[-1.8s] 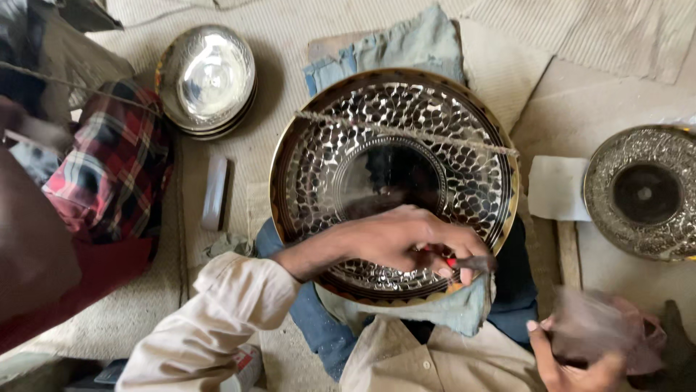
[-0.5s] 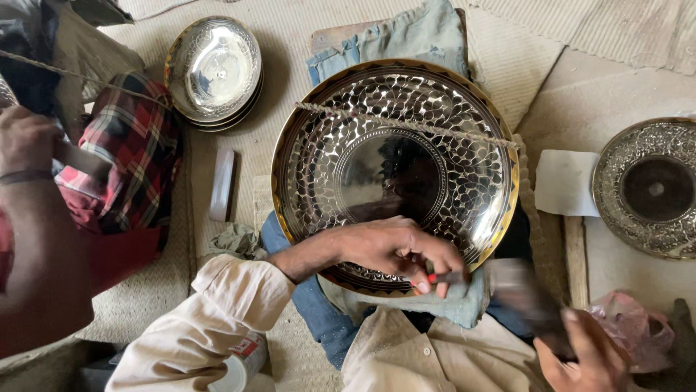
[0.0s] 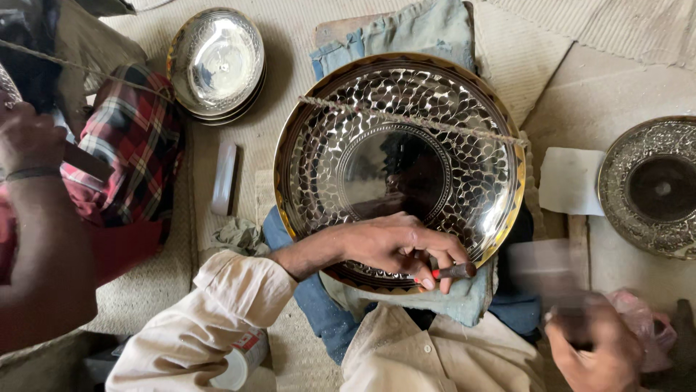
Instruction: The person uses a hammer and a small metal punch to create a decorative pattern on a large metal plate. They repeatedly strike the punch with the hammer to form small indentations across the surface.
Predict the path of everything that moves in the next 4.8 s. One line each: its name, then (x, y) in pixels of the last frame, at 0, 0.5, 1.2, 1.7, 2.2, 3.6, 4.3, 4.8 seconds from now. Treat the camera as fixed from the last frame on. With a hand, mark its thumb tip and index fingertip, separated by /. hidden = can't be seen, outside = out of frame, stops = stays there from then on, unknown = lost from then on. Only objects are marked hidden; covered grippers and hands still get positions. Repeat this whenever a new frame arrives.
dark wooden bar mallet: (557, 292) (541, 287) (566, 276) (543, 280) (573, 294) (557, 251) (546, 245) (529, 244)
small metal punch with red band: (450, 272) (452, 270) (450, 270) (451, 269) (451, 251) stops
left hand: (432, 288)/(469, 271) (436, 285)/(470, 270) (433, 282)/(469, 268) (428, 279)/(471, 267) (435, 267)/(476, 237) (440, 269)/(473, 239) (438, 270)/(470, 239) (432, 264)/(473, 237)
right hand: (551, 319)/(573, 288) (556, 319)/(576, 280) (564, 310)/(594, 273) (564, 316)/(577, 277) (516, 296)/(533, 289) (538, 289)/(556, 251) (551, 280)/(569, 234) (550, 285)/(566, 230)

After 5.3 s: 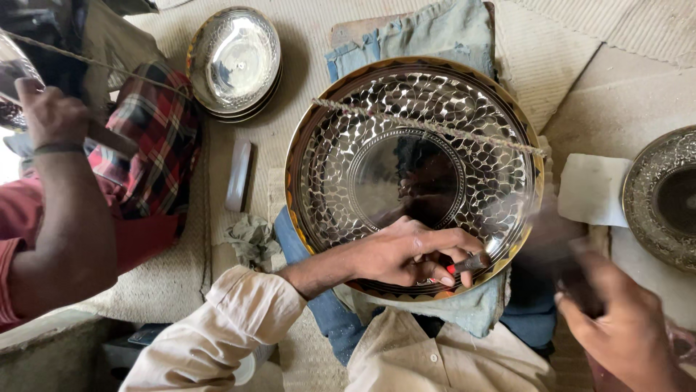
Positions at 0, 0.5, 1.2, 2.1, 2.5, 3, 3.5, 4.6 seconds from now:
dark wooden bar mallet: (557, 256) (592, 262) (536, 247) (510, 241) (507, 241) (549, 229) (512, 243) (613, 233)
small metal punch with red band: (463, 266) (458, 250) (460, 256) (457, 255) (456, 255) (460, 253) (455, 256) (453, 247)
left hand: (444, 279)/(483, 252) (445, 267)/(477, 236) (453, 274)/(479, 239) (442, 263)/(477, 239) (434, 262)/(477, 235) (443, 264)/(472, 238) (436, 263)/(476, 243) (440, 259)/(469, 231)
right hand: (560, 296)/(584, 239) (536, 286)/(575, 266) (555, 293)/(578, 248) (561, 284)/(549, 231) (554, 280)/(548, 227) (553, 276)/(570, 203) (569, 281)/(541, 226) (561, 273)/(570, 259)

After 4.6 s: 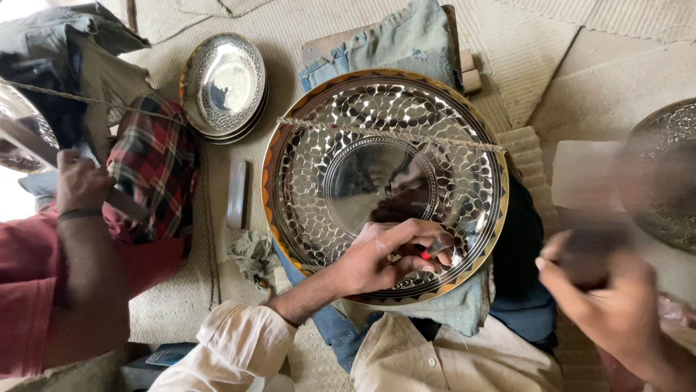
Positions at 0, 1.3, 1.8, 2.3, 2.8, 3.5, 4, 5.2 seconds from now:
dark wooden bar mallet: (593, 223) (512, 196) (485, 223) (505, 205) (523, 204) (511, 184) (472, 212) (478, 213)
small metal punch with red band: (433, 249) (428, 245) (428, 246) (431, 245) (418, 235) stops
left hand: (422, 262)/(446, 232) (419, 259)/(429, 226) (422, 259)/(437, 232) (407, 257)/(433, 226) (413, 247)/(419, 220) (405, 246)/(419, 217) (409, 245)/(422, 223) (412, 248)/(427, 217)
right hand: (546, 267)/(552, 253) (541, 253)/(548, 176) (550, 248)/(513, 205) (541, 253)/(533, 180) (537, 245)/(560, 187) (527, 234)/(539, 178) (531, 232)/(497, 178) (540, 235)/(507, 180)

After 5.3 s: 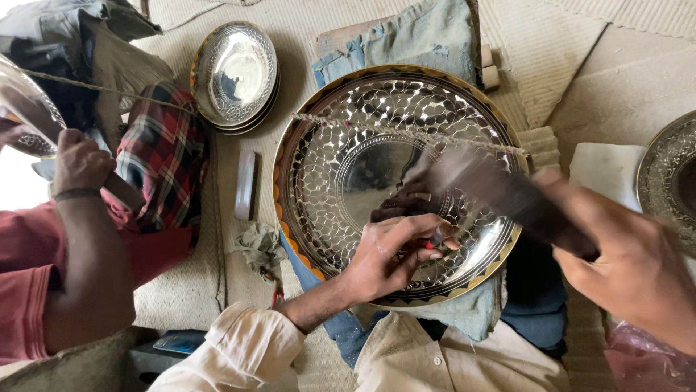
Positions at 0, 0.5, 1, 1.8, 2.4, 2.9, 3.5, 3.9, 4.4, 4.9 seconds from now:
dark wooden bar mallet: (513, 198) (559, 231) (530, 217) (467, 182) (487, 213) (536, 216) (511, 211) (497, 216) (594, 269) (550, 240)
small metal punch with red band: (435, 238) (400, 222) (393, 232) (382, 236) (377, 240) (372, 252) (385, 244) (392, 240) (341, 224) (393, 211)
left hand: (422, 251)/(436, 220) (404, 234)/(403, 209) (402, 251)/(396, 222) (402, 248)/(383, 227) (394, 254)/(375, 229) (392, 255)/(375, 224) (400, 253)/(393, 222) (416, 238)/(400, 226) (365, 233)/(342, 214) (418, 226)/(395, 200)
right hand: (551, 239)/(546, 171) (541, 259)/(574, 222) (534, 262)/(575, 211) (527, 217)/(514, 171) (538, 221)/(454, 190) (545, 214)/(454, 181) (546, 218)/(463, 175) (562, 230)/(485, 179) (531, 272)/(549, 273) (535, 282)/(564, 256)

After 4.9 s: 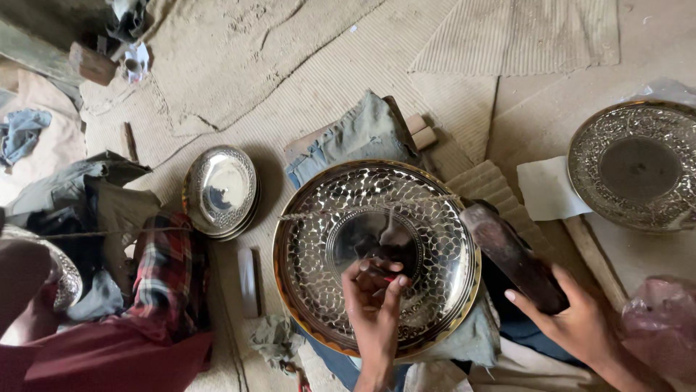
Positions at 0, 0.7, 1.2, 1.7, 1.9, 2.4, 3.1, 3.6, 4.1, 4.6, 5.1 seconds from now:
dark wooden bar mallet: (513, 258) (452, 245) (447, 246) (436, 241) (461, 248) (496, 249) (463, 249) (501, 246) (582, 277) (625, 284) (643, 304)
small metal punch with red band: (376, 272) (389, 283) (387, 284) (381, 287) (383, 287) (381, 308) (383, 290) (386, 296) (390, 296) (451, 299) (454, 301)
left hand: (400, 279)/(376, 263) (400, 293)/(391, 276) (404, 296)/(388, 279) (400, 293)/(384, 281) (399, 295)/(386, 284) (396, 300)/(382, 280) (398, 301)/(385, 282) (398, 302)/(382, 276) (409, 307)/(396, 280) (445, 315)/(458, 280) (438, 316)/(464, 285)
right hand: (516, 298)/(529, 268) (499, 276)/(480, 216) (494, 258)/(437, 230) (487, 248)/(456, 223) (501, 243)/(431, 239) (505, 247)/(433, 237) (508, 247)/(432, 231) (510, 244)/(437, 234) (519, 293)/(536, 262) (587, 345)/(607, 322) (582, 325)/(593, 308)

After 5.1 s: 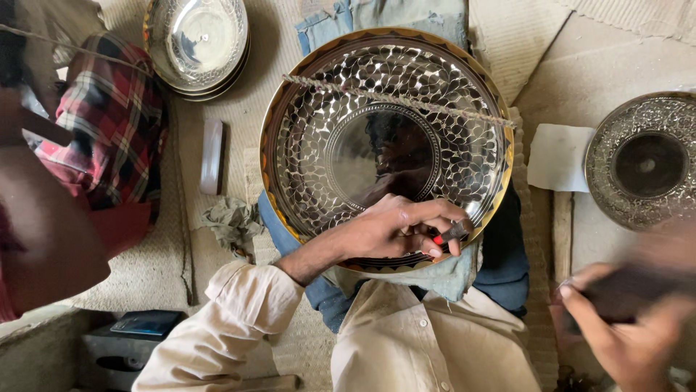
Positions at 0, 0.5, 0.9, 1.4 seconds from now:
dark wooden bar mallet: (636, 285) (531, 244) (534, 239) (593, 216)
left hand: (423, 243)/(468, 221) (415, 241)/(465, 220) (413, 242)/(467, 218) (406, 242)/(464, 220)
right hand: (560, 288)/(584, 277) (558, 282)/(567, 228) (560, 280)/(568, 220) (566, 272)/(584, 209)

